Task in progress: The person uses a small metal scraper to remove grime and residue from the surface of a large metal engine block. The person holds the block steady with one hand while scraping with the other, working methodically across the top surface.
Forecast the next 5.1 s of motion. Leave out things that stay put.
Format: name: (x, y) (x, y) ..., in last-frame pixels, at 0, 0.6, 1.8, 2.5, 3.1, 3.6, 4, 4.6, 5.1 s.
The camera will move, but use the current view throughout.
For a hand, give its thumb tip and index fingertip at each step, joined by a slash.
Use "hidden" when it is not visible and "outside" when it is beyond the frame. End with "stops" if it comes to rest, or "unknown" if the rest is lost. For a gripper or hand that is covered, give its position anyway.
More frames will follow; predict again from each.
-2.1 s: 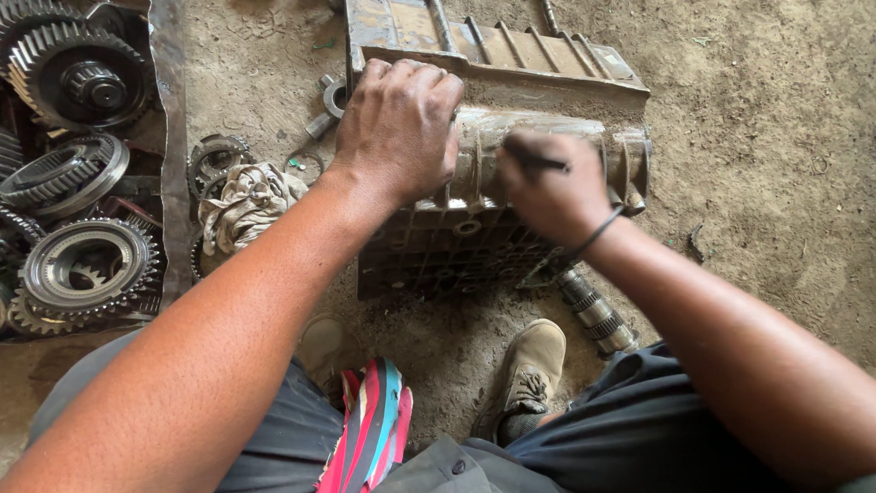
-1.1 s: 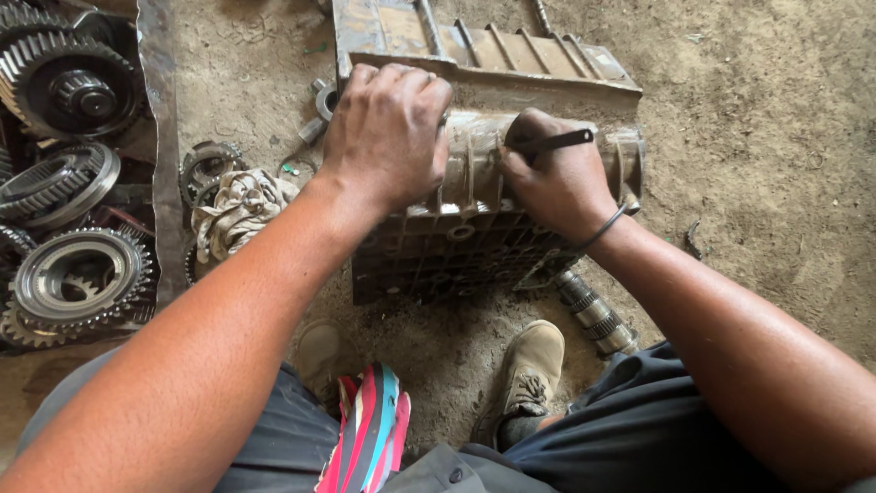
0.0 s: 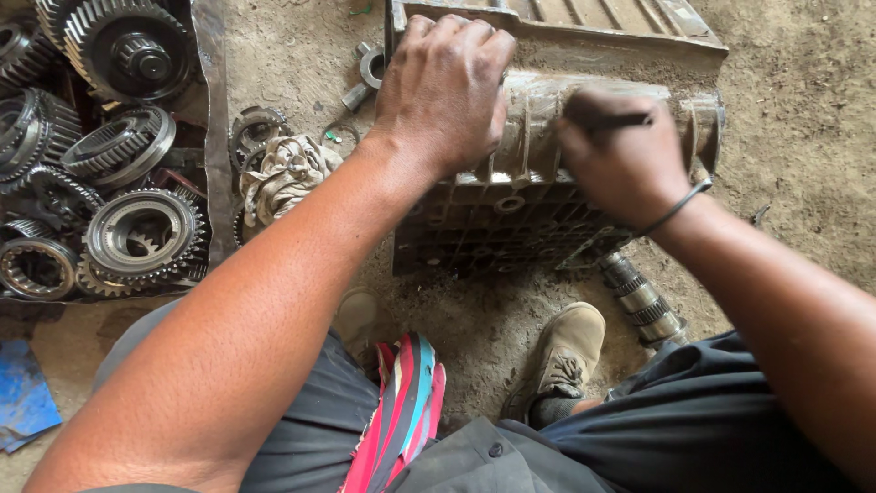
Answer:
thin black metal scraper blade: (608, 123) (615, 115) (612, 134) (635, 80) (631, 71) (629, 106) (638, 99) (626, 117) (618, 159)
right hand: (558, 115)/(563, 133) (562, 122)/(570, 135) (561, 142)/(560, 157) (577, 93)/(577, 109) (572, 91)/(575, 108) (571, 124)/(566, 132) (573, 132)/(568, 139) (569, 121)/(568, 123) (560, 154)/(585, 170)

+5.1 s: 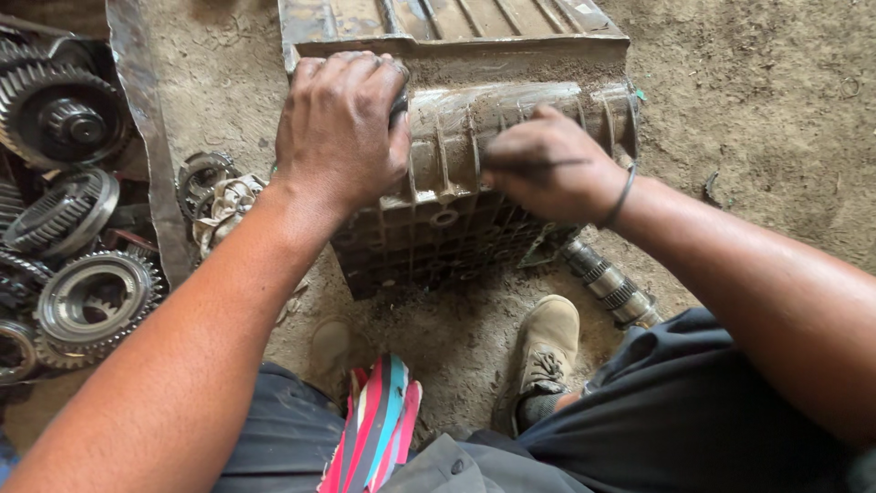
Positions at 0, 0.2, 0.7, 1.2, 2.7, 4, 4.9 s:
thin black metal scraper blade: (537, 166) (523, 137) (488, 113) (487, 115) (475, 151) (483, 133) (508, 98)
left hand: (396, 110)/(387, 83) (395, 116)/(386, 90) (387, 112)/(386, 94) (383, 105)/(386, 91) (381, 97)/(386, 88) (386, 104)/(389, 79) (391, 109)/(388, 91)
right hand: (481, 169)/(509, 181) (476, 147)/(504, 158) (468, 142)/(483, 161) (451, 141)/(462, 174) (458, 151)/(498, 170) (462, 163)/(474, 177) (460, 132)/(473, 162)

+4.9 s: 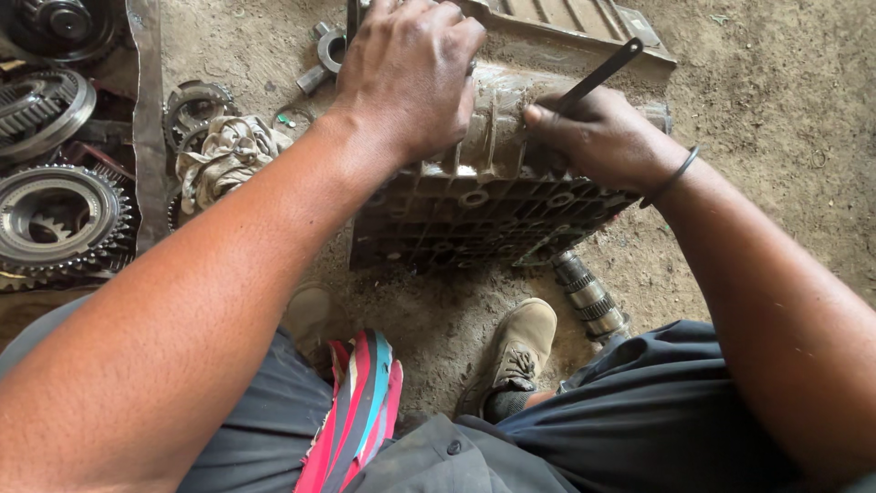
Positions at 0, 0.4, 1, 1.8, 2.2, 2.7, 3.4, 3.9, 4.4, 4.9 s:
thin black metal scraper blade: (583, 86) (584, 77) (553, 136) (556, 146) (575, 119) (568, 123) (566, 146) (560, 151) (540, 123) (545, 156)
right hand: (526, 110)/(526, 145) (529, 115)/(534, 120) (521, 142)/(516, 147) (524, 136)/(522, 143) (531, 117)/(544, 132) (527, 131)/(534, 152) (530, 138)/(540, 156) (526, 142)/(535, 168) (509, 137)/(524, 163) (507, 160)/(508, 160)

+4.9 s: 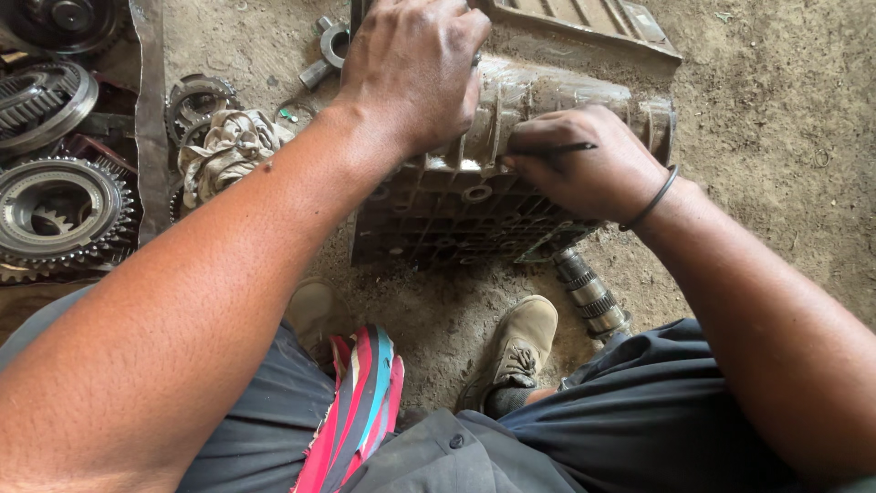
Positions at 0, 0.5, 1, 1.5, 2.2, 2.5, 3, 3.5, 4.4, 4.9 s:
thin black metal scraper blade: (550, 151) (560, 129) (542, 125) (567, 129) (551, 130) (556, 115) (542, 121) (554, 114) (548, 108) (566, 136)
left hand: (466, 65)/(461, 46) (469, 65)/(463, 40) (470, 63)/(464, 42) (470, 67)/(463, 45) (472, 62)/(467, 38) (471, 60)/(468, 40) (464, 59)/(465, 38) (469, 56)/(468, 37) (461, 58)/(459, 41) (444, 48)/(453, 54)
right hand: (512, 155)/(513, 155) (515, 140)/(525, 146) (507, 138)/(509, 149) (517, 146)/(520, 146) (512, 141)/(521, 158) (527, 130)/(526, 149) (511, 132)/(515, 161) (517, 132)/(520, 154) (517, 130)/(520, 154) (519, 139)/(517, 155)

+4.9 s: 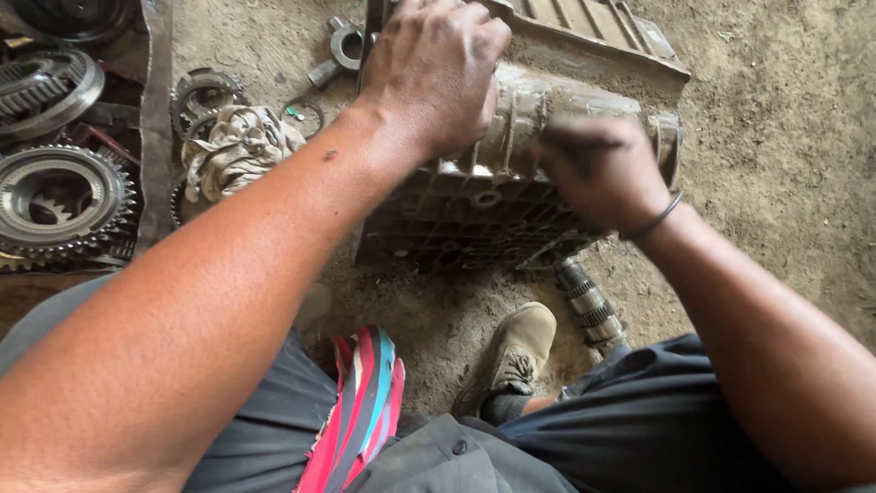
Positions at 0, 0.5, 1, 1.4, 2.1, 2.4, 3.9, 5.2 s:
thin black metal scraper blade: (583, 144) (568, 145) (660, 76) (654, 57) (621, 59) (619, 60) (603, 42) (571, 50)
left hand: (468, 53)/(476, 59) (472, 60)/(476, 54) (474, 68)/(475, 56) (483, 74)/(482, 50) (474, 76)/(473, 58) (475, 71)/(476, 57) (486, 73)/(479, 70) (473, 100)/(478, 80)
right hand: (536, 145)/(534, 160) (533, 129)/(538, 155) (610, 84)/(606, 99) (600, 78)/(590, 93) (585, 75)/(580, 98) (587, 74)/(585, 86) (563, 75)/(561, 90) (558, 78)/(558, 89)

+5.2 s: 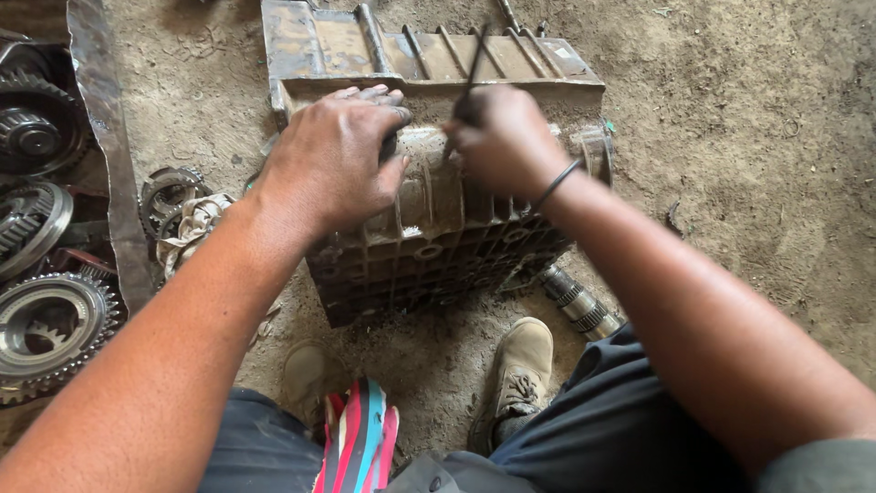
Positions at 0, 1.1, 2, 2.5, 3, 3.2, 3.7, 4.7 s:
thin black metal scraper blade: (467, 90) (513, 87) (493, 94) (526, 85) (499, 91) (488, 101) stops
left hand: (383, 161)/(386, 140) (392, 174)/(390, 136) (402, 177)/(404, 111) (401, 173)/(390, 138) (401, 172)/(389, 136) (398, 173)/(387, 141) (395, 171)/(392, 135) (399, 167)/(400, 124)
right hand: (461, 119)/(467, 126) (483, 103)/(485, 106) (471, 108)/(473, 109) (487, 122)/(486, 133) (478, 125)/(481, 139) (478, 125)/(485, 143) (467, 120)/(472, 129) (470, 123)/(476, 136)

